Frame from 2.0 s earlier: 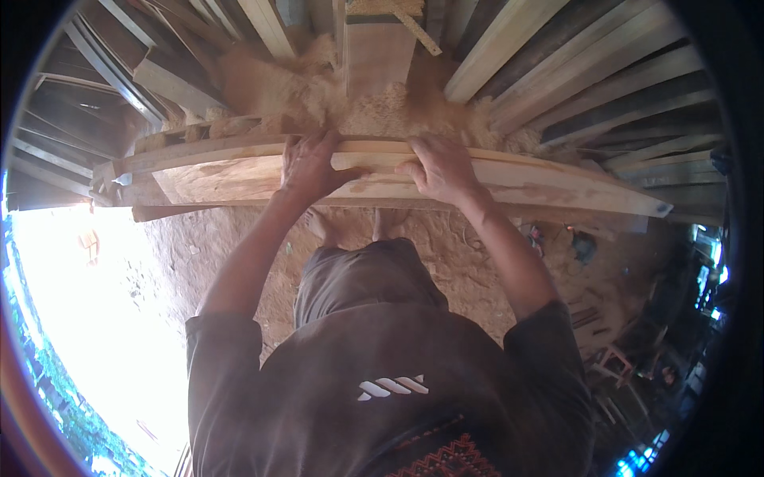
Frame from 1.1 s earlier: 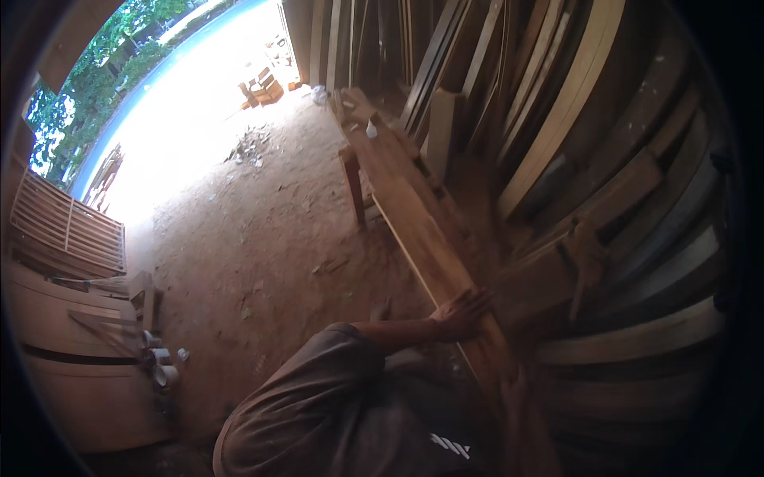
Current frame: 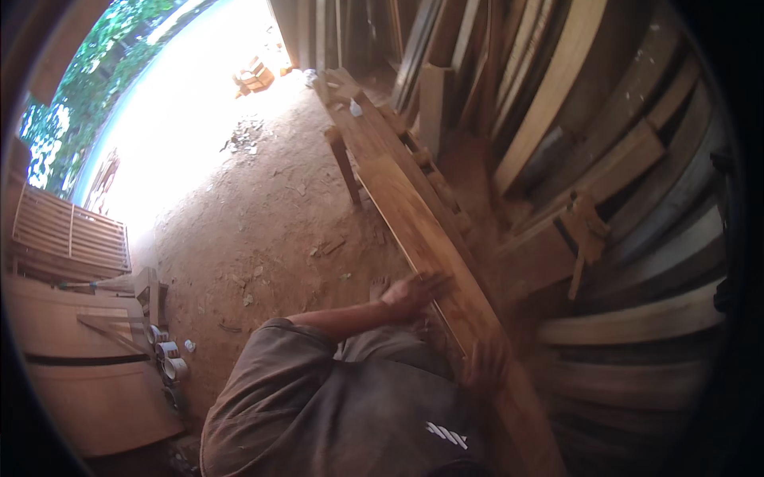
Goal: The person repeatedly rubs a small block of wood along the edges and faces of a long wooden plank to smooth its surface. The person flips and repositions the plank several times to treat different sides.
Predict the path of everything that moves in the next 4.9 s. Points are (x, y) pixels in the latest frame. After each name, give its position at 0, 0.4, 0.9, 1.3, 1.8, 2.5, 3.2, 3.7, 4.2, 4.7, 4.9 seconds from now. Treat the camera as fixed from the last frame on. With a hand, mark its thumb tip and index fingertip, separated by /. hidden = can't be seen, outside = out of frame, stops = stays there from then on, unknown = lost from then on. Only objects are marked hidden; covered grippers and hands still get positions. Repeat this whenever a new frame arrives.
long wooden plank: (468, 316) (468, 316) (453, 299) (434, 276) (446, 299) (452, 291) (452, 291) (453, 317) (460, 302) stops
small wooden block: (346, 93) (346, 93) (346, 93) (346, 93) (346, 93) (345, 94) (487, 315) (490, 368) (438, 235) (431, 239) (440, 259)
left hand: (427, 317)/(453, 284) (410, 291)/(433, 255) (394, 279)/(424, 255) (372, 236)/(397, 204) (346, 112)/(337, 105) (358, 102)/(344, 73) (438, 278)/(444, 232) (390, 204)/(370, 170) (397, 214)/(379, 179) (390, 216)/(383, 183) (388, 216)/(383, 182)
right hand: (466, 358)/(481, 342) (467, 361)/(484, 343) (464, 359)/(491, 346) (449, 347)/(490, 342) (456, 352)/(498, 349) (473, 340)/(500, 329) (492, 301)/(497, 298) (504, 358)/(508, 360) (443, 221)/(455, 230) (441, 226)/(453, 236) (451, 243)/(463, 254)

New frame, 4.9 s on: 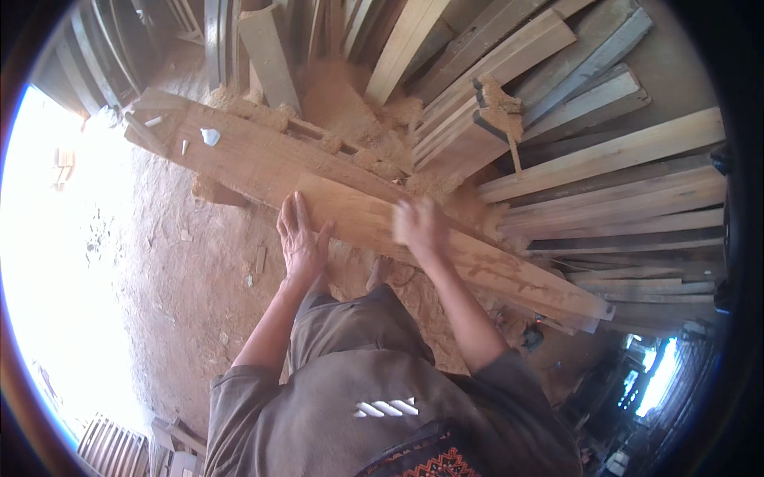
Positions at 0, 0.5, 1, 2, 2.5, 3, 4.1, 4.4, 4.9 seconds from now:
long wooden plank: (444, 248) (460, 260) (423, 236) (418, 236) (385, 200) (403, 223) hidden hidden (506, 283)
small wooden block: (403, 224) (394, 233) hidden hidden hidden hidden (485, 286) (544, 308) (544, 297)
left hand: (329, 225)/(296, 194) (316, 221)/(285, 191) (383, 232)/(369, 194) (344, 225)/(303, 184) (353, 214)/(313, 174) (335, 219)/(315, 184) unknown
right hand: (408, 206)/(421, 206) (398, 222)/(413, 221) (489, 245)/(496, 242) (470, 209)/(474, 210) (369, 185)/(386, 166) (427, 193)/(437, 186) (488, 279)/(507, 278) (546, 293)/(550, 296) (550, 290)/(557, 289)

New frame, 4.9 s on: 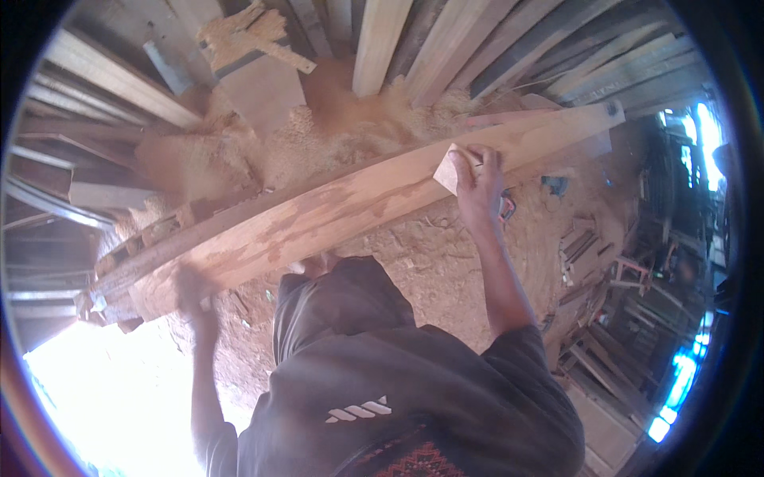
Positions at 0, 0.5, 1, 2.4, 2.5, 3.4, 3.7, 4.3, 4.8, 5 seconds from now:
long wooden plank: (364, 200) (342, 210) (340, 211) (532, 140) (529, 139) (418, 159) (377, 176) (330, 218) (303, 249) (285, 261)
small wooden block: (454, 169) (401, 195) (396, 197) (559, 136) (553, 136) (515, 141) (504, 148) (429, 158) (355, 172) (388, 155)
left hand: (211, 289)/(189, 267) (286, 284)/(269, 246) (285, 287)/(273, 247) (361, 226)/(337, 162) (362, 226)/(337, 162) (362, 176)/(340, 154) (371, 176)/(349, 147) (397, 202)/(374, 167) (312, 252)/(281, 217) (286, 266)/(250, 234)
right hand: (449, 158)/(466, 145) (397, 204)/(408, 171) (385, 207)/(397, 171) (555, 117)/(560, 121) (553, 119)/(559, 121) (514, 126)/(517, 123) (507, 125)/(504, 123) (363, 143)/(366, 134) (332, 159)/(340, 150) (337, 148)/(349, 141)

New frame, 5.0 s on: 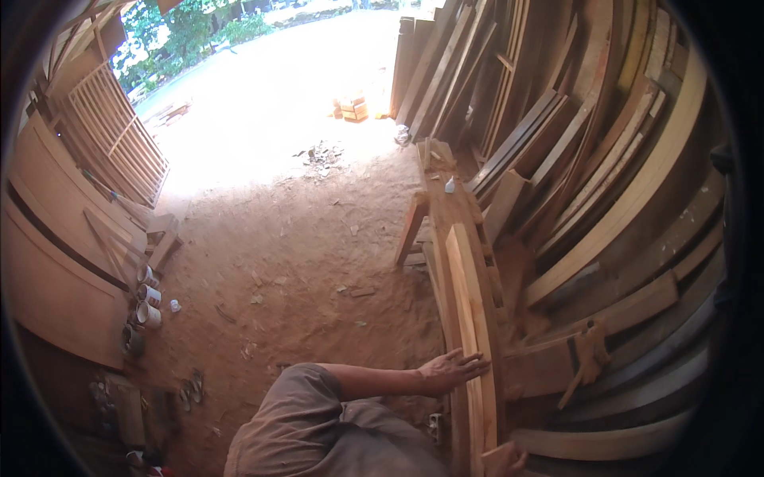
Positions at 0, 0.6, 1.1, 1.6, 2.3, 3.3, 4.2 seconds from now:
long wooden plank: (482, 399) (482, 364) (482, 333) (482, 333) (480, 339) (479, 358) (469, 372)
small wooden block: (498, 459) (487, 431) (482, 362) (477, 325) (414, 236) (430, 222) (437, 219)
left hand: (450, 387)/(487, 369) (445, 361)/(476, 337) (375, 347)/(375, 314) (384, 350)/(378, 329) (416, 231)/(410, 227) (429, 211)/(429, 191) (448, 211)/(452, 200)
right hand: (513, 427)/(512, 434) (506, 412)/(507, 419) (489, 336)/(494, 348) (487, 306)/(490, 315) (474, 343)/(497, 336) (478, 368)/(505, 362) (484, 407)/(491, 411)

